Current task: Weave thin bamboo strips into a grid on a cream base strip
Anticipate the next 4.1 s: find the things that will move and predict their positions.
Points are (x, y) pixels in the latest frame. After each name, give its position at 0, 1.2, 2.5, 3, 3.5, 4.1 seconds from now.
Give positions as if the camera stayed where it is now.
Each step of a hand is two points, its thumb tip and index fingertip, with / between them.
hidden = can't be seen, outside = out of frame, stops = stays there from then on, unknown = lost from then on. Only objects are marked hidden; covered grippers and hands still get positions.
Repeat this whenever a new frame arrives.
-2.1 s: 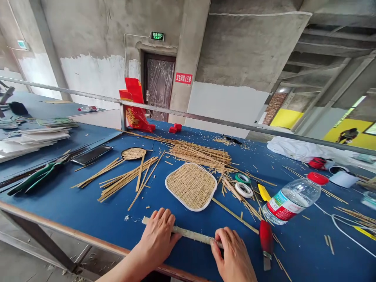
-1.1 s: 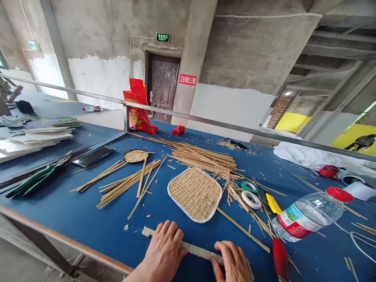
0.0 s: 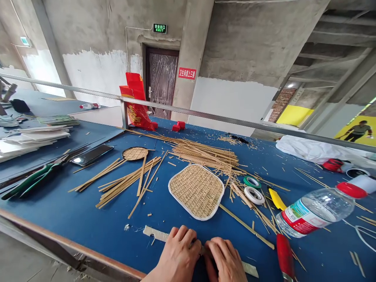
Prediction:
left hand: (200, 251)/(199, 249) (198, 250)/(197, 250) (197, 254)/(198, 252) (192, 249)/(196, 242) (190, 251)/(195, 241) (178, 239)/(179, 245)
right hand: (209, 252)/(205, 247) (212, 256)/(203, 247) (212, 258)/(202, 244) (210, 259)/(202, 249) (206, 257)/(199, 235) (203, 257)/(195, 247)

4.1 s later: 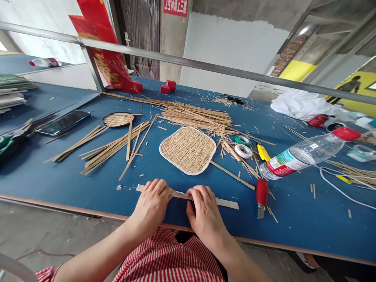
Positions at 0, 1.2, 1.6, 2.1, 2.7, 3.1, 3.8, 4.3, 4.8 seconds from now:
left hand: (170, 192)/(171, 196) (166, 192)/(168, 195) (161, 194)/(165, 191) (159, 194)/(163, 186) (156, 196)/(159, 192) (153, 196)/(157, 193) (150, 196)/(152, 191) (148, 197)/(152, 186) (143, 192)/(141, 171)
right hand: (193, 202)/(187, 196) (174, 200)/(169, 195) (177, 203)/(169, 185) (170, 199)/(164, 194) (166, 199)/(159, 189) (164, 201)/(158, 193) (160, 204)/(154, 191) (158, 207)/(151, 191) (202, 200)/(197, 180)

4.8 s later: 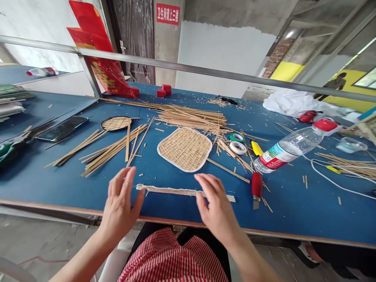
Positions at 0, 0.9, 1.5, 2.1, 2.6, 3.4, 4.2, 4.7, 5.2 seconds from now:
left hand: (144, 189)/(141, 168) (194, 201)/(195, 200) (198, 203)/(204, 191) (198, 202)/(203, 184) (210, 212)/(214, 199) (221, 209)/(221, 195) (218, 209)/(222, 198) (230, 218)/(232, 197) (231, 219)/(233, 197)
right hand: (199, 193)/(194, 175) (207, 199)/(204, 183) (207, 202)/(199, 195) (217, 201)/(211, 195) (224, 203)/(223, 184) (220, 202)/(218, 197) (225, 201)/(222, 197) (236, 208)/(235, 191) (231, 206)/(229, 198)

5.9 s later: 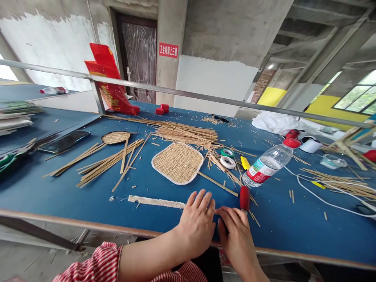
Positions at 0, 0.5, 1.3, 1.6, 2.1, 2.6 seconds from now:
woven bamboo fan with white rim: (178, 163) (178, 163) (178, 163) (177, 160) (208, 127) (222, 125)
left hand: (218, 221)/(217, 203) (219, 230)/(217, 213) (219, 231)/(229, 210) (175, 181)/(183, 170) (148, 138)/(149, 138) (153, 147)/(157, 144)
right hand: (220, 219)/(215, 211) (226, 221)/(229, 203) (229, 188)/(224, 188) (231, 187)/(226, 185) (230, 157)/(226, 158) (232, 151)/(232, 150)

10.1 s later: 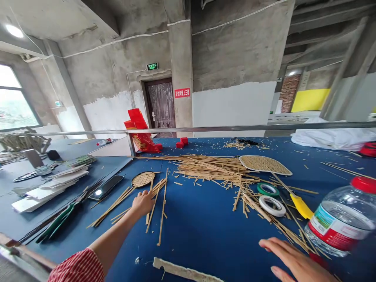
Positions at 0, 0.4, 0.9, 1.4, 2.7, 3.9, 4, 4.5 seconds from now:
long thin bamboo strip: (164, 204) (164, 204) (160, 196) (161, 193) (153, 203) (153, 192) (155, 192) (159, 191)
small bunch of bamboo strips: (211, 177) (211, 177) (209, 176) (199, 184) (193, 177) stops
left hand: (154, 198)/(153, 192) (159, 199)/(159, 188) (157, 198)/(164, 189) (159, 196)/(164, 193) (166, 183)/(165, 192) (163, 183)/(168, 179) (165, 183)/(169, 179) (160, 179)/(161, 192)

